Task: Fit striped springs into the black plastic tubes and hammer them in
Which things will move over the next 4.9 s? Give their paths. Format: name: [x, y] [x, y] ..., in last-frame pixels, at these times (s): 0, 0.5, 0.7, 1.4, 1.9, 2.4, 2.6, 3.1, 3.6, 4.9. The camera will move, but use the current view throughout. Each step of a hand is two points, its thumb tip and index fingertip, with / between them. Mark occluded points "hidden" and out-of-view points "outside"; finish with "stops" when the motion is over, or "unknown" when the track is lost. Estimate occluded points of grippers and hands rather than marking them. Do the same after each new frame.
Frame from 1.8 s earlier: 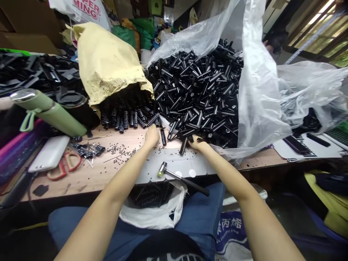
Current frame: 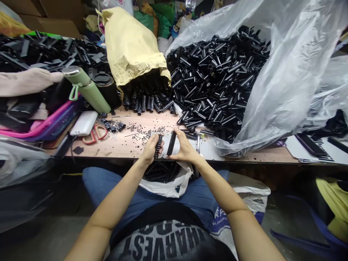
small hammer with yellow tip: [198, 145] [198, 145] [198, 145] [198, 145] [199, 144] [186, 149] [173, 150] [190, 138] [192, 139] [198, 143]
striped spring: [158, 146] [161, 149] [160, 150] [167, 147] [165, 145] [167, 145] [164, 146] hidden hidden hidden
black plastic tube: [171, 143] [164, 149] [163, 150] [171, 144] [169, 145] [169, 145] [164, 146] hidden hidden hidden
left hand: [163, 135]/[164, 137] [162, 134]/[166, 135] [163, 135]/[165, 137] [172, 148]/[175, 143] [166, 147]/[172, 143] [173, 152]/[174, 142] [176, 156]/[174, 142] [162, 172]/[163, 173] [169, 174]/[166, 172] unknown
right hand: [168, 157]/[171, 127] [161, 165]/[166, 133] [160, 166]/[166, 134] [179, 153]/[186, 141] [201, 151]/[198, 151] [189, 158]/[189, 159] [176, 159]/[175, 159] [193, 141]/[195, 142] [191, 148]/[190, 146] [174, 164]/[183, 141]

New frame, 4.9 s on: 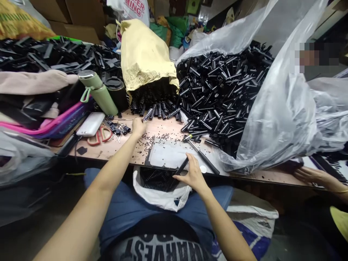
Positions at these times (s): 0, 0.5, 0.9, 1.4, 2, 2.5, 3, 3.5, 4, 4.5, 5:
small hammer with yellow tip: [201, 154] [201, 154] [201, 154] [201, 154] [201, 154] [197, 152] [191, 161] [171, 165] [186, 154] [187, 163] [179, 156]
striped spring: hidden [163, 148] [162, 148] [165, 161] [169, 161] [170, 157] [168, 160] [168, 156] [165, 189] hidden hidden
black plastic tube: [182, 167] [182, 163] [180, 162] [173, 163] [172, 160] [174, 157] [168, 159] [168, 155] [165, 190] hidden hidden
striped spring: hidden hidden hidden hidden hidden hidden hidden hidden hidden [156, 113] [160, 131]
black plastic tube: hidden hidden hidden hidden hidden hidden hidden hidden hidden [201, 117] [168, 133]
right hand: [175, 176]/[185, 153] [176, 169]/[186, 150] [172, 174]/[185, 147] [165, 181]/[174, 147] [167, 172]/[172, 146] [197, 156]/[200, 155] [192, 173]/[189, 177] [178, 173]/[179, 175] [190, 161]/[192, 165] [200, 117]/[204, 115] [176, 149]/[176, 149]

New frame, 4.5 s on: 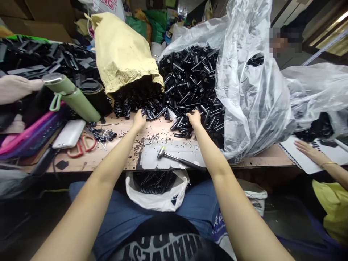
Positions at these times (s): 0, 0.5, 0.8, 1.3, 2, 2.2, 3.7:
small hammer with yellow tip: [181, 160] [172, 154] [192, 149] stops
striped spring: [143, 113] [148, 132] [152, 144] [154, 145] [156, 154] [156, 160] [162, 155]
black plastic tube: [190, 113] [156, 133] [159, 149] [164, 152] [164, 158] [166, 158] [166, 154]
left hand: [146, 116]/[143, 110] [160, 132]/[154, 135] [163, 145]/[157, 148] [161, 143]/[158, 147] [167, 152]/[162, 152] [163, 148]/[164, 148] [165, 157]/[169, 153]
right hand: [188, 113]/[193, 110] [167, 148]/[168, 148] [165, 163]/[169, 142] [164, 158]/[162, 148] [160, 172]/[163, 144] [160, 174]/[167, 142] [190, 150]/[193, 146]

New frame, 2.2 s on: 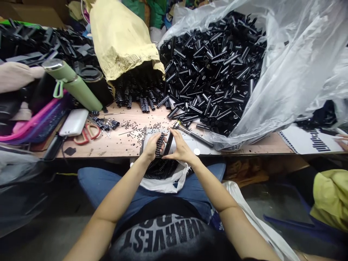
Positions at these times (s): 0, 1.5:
left hand: [166, 133]/[166, 135] [167, 143]/[171, 140]
right hand: [163, 158]/[169, 128] [192, 137]/[194, 134]

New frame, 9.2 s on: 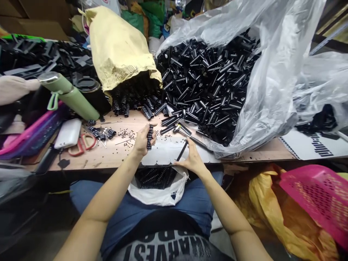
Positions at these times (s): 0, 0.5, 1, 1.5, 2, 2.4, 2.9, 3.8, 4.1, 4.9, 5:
small hammer with yellow tip: [193, 140] [193, 140] [193, 140] [193, 140] [192, 137] [185, 147] [182, 146] [193, 158] stops
black plastic tube: [182, 151] [170, 153] [172, 154] [164, 153] [167, 152] [166, 151] [160, 151] hidden hidden hidden hidden
striped spring: [150, 137] [166, 153] [170, 154] [163, 152] [163, 152] [163, 151] [160, 152] hidden hidden hidden hidden
striped spring: hidden [138, 119] [138, 119] [138, 119] [138, 119] [138, 119] [138, 119] [140, 121] [149, 130] [154, 145] [154, 146]
black plastic tube: hidden hidden hidden hidden hidden hidden [165, 130] [165, 130] [166, 130] [165, 145] [164, 147]
left hand: [151, 124]/[157, 124] [171, 138]/[172, 139] [175, 143]/[174, 144] [167, 153]/[167, 145] [165, 156]/[169, 150] [163, 153]/[168, 148] [178, 163]/[170, 146] [141, 122]/[144, 123] [152, 126]/[152, 127] [156, 133]/[160, 132] [156, 133]/[161, 132]
right hand: [174, 163]/[186, 136] [164, 170]/[169, 135] [166, 170]/[173, 138] [157, 162]/[166, 140] [191, 140]/[192, 139] [188, 152]/[187, 155] [182, 156]/[181, 159] [175, 130]/[172, 131] [170, 131]/[168, 129] [159, 160]/[165, 127] [159, 163]/[165, 130]

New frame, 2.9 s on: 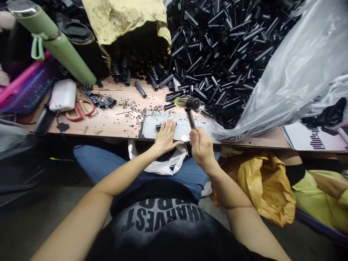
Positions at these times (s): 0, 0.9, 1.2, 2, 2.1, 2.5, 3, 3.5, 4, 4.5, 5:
small hammer with yellow tip: [191, 120] [203, 133] [203, 133] [203, 133] [203, 133] [203, 133] [203, 133] [192, 126] [167, 128] [192, 125] [210, 137]
striped spring: [140, 89] [144, 92] [154, 103] [159, 118] [159, 119] [163, 127] [169, 126] [166, 125] [165, 123] hidden hidden
black plastic tube: [170, 106] [170, 106] [172, 106] [171, 119] [171, 120] [167, 126] [171, 125] [171, 124] [167, 123] hidden hidden
black plastic tube: hidden hidden hidden hidden hidden hidden hidden hidden hidden [174, 94] [183, 121]
left hand: [181, 140]/[175, 122] [145, 94]/[148, 96] [158, 98]/[158, 100] [164, 105]/[167, 106] [163, 105]/[168, 106] [169, 112]/[170, 114] [171, 127]/[171, 119] [166, 128]/[173, 123] [172, 132]/[176, 122] [181, 99]/[181, 101] [179, 111]/[179, 113]
right hand: [190, 131]/[186, 135] [181, 107]/[178, 108] [176, 107]/[174, 105] [164, 134]/[173, 100] [164, 137]/[174, 102] [163, 140]/[167, 109] [167, 135]/[171, 117] [191, 133]/[190, 136] [169, 134]/[168, 135] [194, 128]/[196, 131] [176, 133]/[185, 107]

